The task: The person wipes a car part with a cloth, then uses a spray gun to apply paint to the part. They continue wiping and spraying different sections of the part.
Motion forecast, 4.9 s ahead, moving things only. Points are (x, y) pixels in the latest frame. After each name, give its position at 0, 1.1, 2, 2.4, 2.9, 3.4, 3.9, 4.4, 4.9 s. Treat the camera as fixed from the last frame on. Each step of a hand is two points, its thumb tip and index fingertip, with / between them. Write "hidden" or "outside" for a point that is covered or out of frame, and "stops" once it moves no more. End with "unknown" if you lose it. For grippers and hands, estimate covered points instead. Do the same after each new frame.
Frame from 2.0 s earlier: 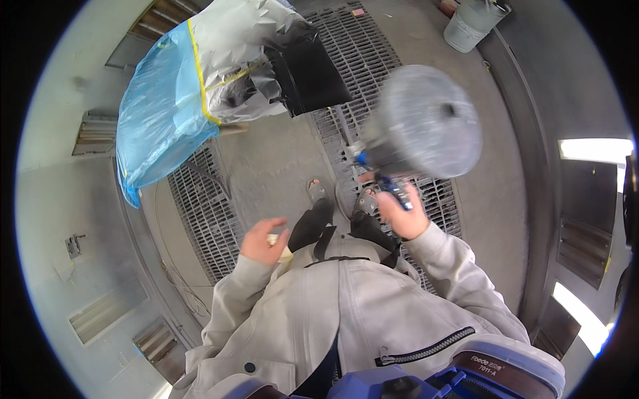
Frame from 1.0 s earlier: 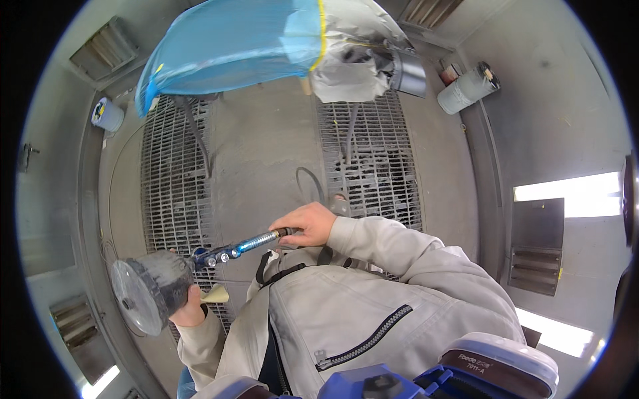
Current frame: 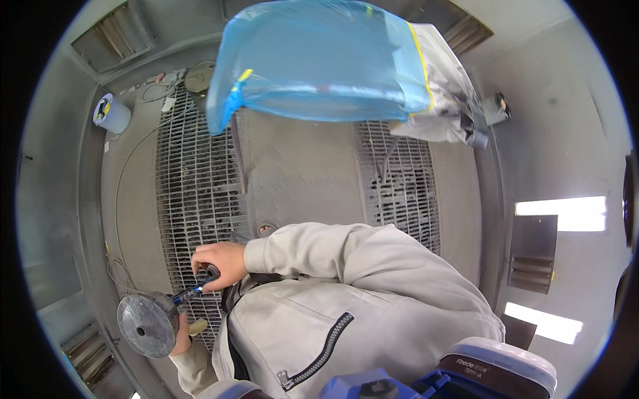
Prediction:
pale yellow wiping cloth: (197, 327) (41, 270) (90, 296) (63, 278) (50, 222) (72, 283) (92, 325) (85, 357) (116, 391)
air hose with quick coupler: (212, 272) (63, 240) (46, 195) (50, 199) (46, 232) (69, 265) (100, 344) (90, 372) outside
right hand: (211, 291)/(207, 273) (63, 250)/(63, 247) (30, 186)/(33, 183) (32, 192)/(34, 186) (27, 213)/(25, 212) (34, 160)/(36, 157) unknown

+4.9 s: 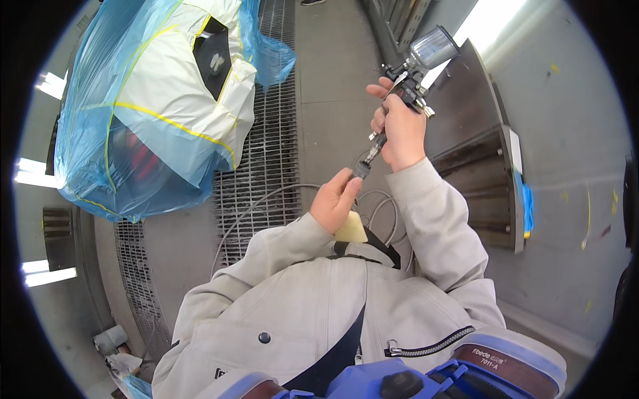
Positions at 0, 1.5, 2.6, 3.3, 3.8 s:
black spray gun with steel cup: (411, 82) (261, 9) (260, 42) (250, 37) (259, 27)
pale yellow wiping cloth: (351, 229) (292, 40) (289, 77) (263, 99) (208, 45)
air hose with quick coupler: (359, 174) (278, 32) (282, 69) (278, 57) (282, 47)
left hand: (358, 183)/(358, 191) (279, 30)/(283, 37) (285, 68)/(282, 70) (252, 102)/(253, 100) (217, 53)/(212, 40)
right hand: (387, 104)/(381, 84) (267, 19)/(264, 20) (264, 40)/(255, 46) (254, 33)/(249, 44) (263, 24)/(251, 33)

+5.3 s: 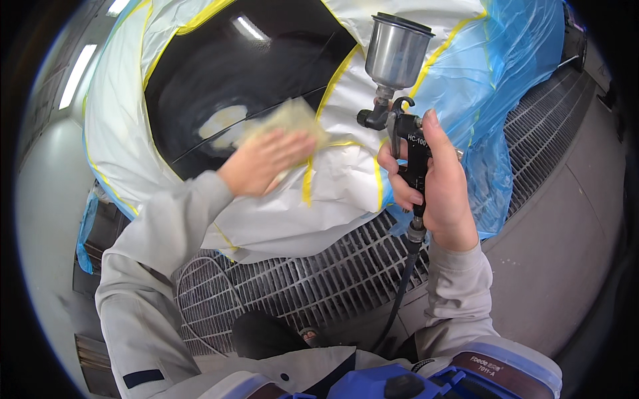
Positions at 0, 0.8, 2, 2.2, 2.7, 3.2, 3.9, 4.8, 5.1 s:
black spray gun with steel cup: (397, 112) (387, 129) (379, 139) (385, 139) (374, 150) (371, 152) (393, 127) (399, 133) (398, 141)
pale yellow wiping cloth: (285, 130) (216, 50) (231, 138) (220, 106) (198, 153) (212, 196) (294, 92) (303, 70) (276, 120)
air hose with quick coupler: (404, 281) (393, 287) (388, 292) (387, 293) (383, 296) (375, 294) (385, 290) (392, 299) (399, 296)
left hand: (278, 173)/(313, 143) (252, 88)/(252, 45) (265, 159)/(252, 129) (252, 130)/(241, 98) (236, 151)/(206, 132) (247, 191)/(218, 175) (300, 124)/(321, 84) (299, 119)/(332, 85) (278, 157)/(312, 126)
right hand: (434, 111)/(382, 124) (424, 126)/(372, 128) (410, 137)/(368, 145) (419, 141)/(375, 145) (405, 145)/(368, 151) (397, 147)/(364, 155) (426, 124)/(400, 164) (433, 133)/(397, 164) (428, 136)/(380, 145)

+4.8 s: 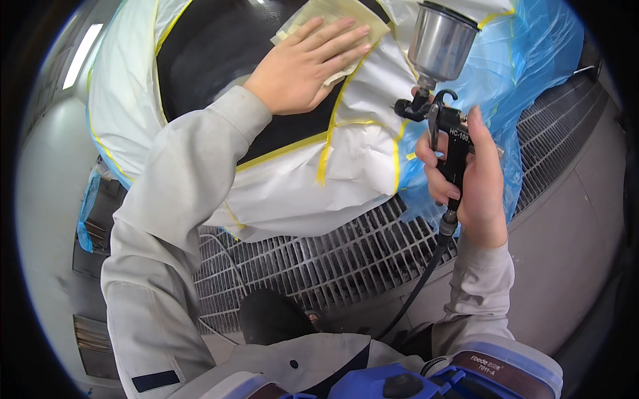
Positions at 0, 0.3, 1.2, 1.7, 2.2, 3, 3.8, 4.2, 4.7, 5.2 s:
black spray gun with steel cup: (439, 102) (436, 111) (413, 132) (407, 176) (386, 178) (380, 184) (392, 187) (392, 191) (406, 184) (403, 178)
pale yellow wiping cloth: (332, 35) (298, 85) (347, 268) (381, 278) (362, 282) (362, 281) (371, 234) (378, 232) (364, 258) (378, 289)
air hose with quick coupler: (423, 282) (430, 279) (408, 285) (383, 282) (358, 274) (362, 273) (392, 285) (395, 287) (393, 278) (390, 269)
left hand: (322, 86)/(362, 52) (296, 125)/(336, 94) (360, 240)/(370, 236) (403, 253)/(406, 259) (383, 254)/(392, 256) (383, 258)/(389, 263) (394, 221)/(397, 205) (400, 232)/(405, 215) (384, 243)/(392, 235) (398, 266)/(407, 262)
right hand: (475, 105)/(434, 134) (470, 108)/(415, 114) (438, 130)/(400, 151) (431, 173)/(398, 194) (404, 179)/(374, 215) (393, 187)/(374, 197) (386, 222)/(390, 198) (385, 227)/(395, 195) (400, 203)/(398, 191) (410, 186)/(402, 181)

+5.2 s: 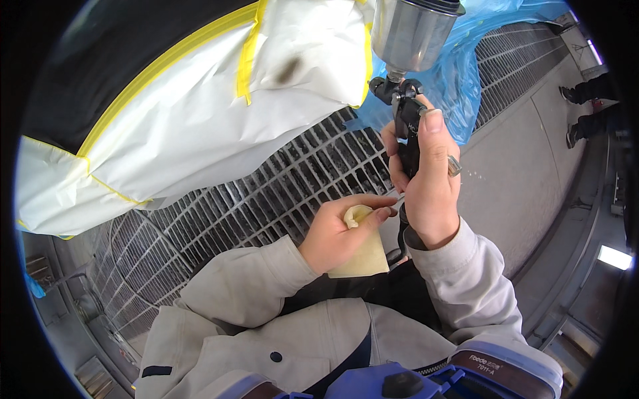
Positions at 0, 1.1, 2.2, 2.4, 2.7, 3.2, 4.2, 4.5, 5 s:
black spray gun with steel cup: (405, 88) (370, 112) (350, 120) (350, 121) (351, 123) (357, 121) (330, 136) (417, 73) (411, 71)
pale yellow wiping cloth: (360, 249) (378, 223) (353, 236) (352, 236) (351, 235) (324, 214) (331, 220) (354, 285) (325, 210)
air hose with quick coupler: (401, 244) (396, 266) hidden hidden hidden hidden (371, 275) (392, 228) (386, 229)
left hand: (384, 216)/(391, 205) (411, 211)/(421, 180) (393, 295)/(414, 293) (393, 294)/(416, 292) (395, 295)/(410, 292) (381, 270)/(404, 263) (360, 193)/(364, 157) (383, 257)/(408, 246) (380, 268)/(396, 259)
right hand: (436, 107)/(392, 91) (362, 169)/(373, 108) (360, 144)/(351, 128) (363, 145)/(351, 137) (367, 146)/(353, 152) (364, 157)/(355, 139) (347, 180)/(344, 131) (423, 101)/(394, 86) (423, 100)/(392, 75)

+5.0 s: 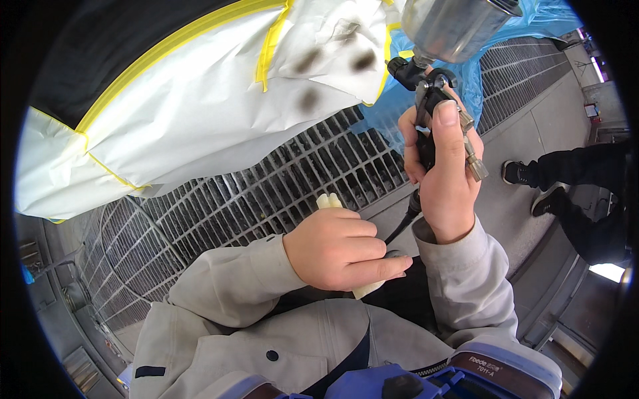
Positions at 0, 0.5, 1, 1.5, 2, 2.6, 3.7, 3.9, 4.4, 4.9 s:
black spray gun with steel cup: (435, 74) (440, 79) (453, 109) (441, 105) (417, 95) (414, 96) hidden hidden hidden hidden
pale yellow wiping cloth: (334, 205) (326, 201) (363, 250) (365, 244) (375, 237) (376, 232) hidden hidden hidden (332, 247)
air hose with quick coupler: (401, 225) (404, 231) (400, 242) (402, 243) (406, 235) (402, 244) (414, 357) (417, 377) (438, 354) (361, 249)
left hand: (387, 267)/(405, 257) (383, 262)/(395, 250) (398, 222)/(402, 203) (400, 217)/(399, 206) (384, 213)/(396, 201) (381, 214)/(386, 213) unknown
right hand: (448, 102)/(414, 76) (450, 103)/(419, 105) (480, 134)/(423, 100) (462, 126)/(412, 129) (426, 111)/(398, 129) (420, 114)/(395, 131) unknown

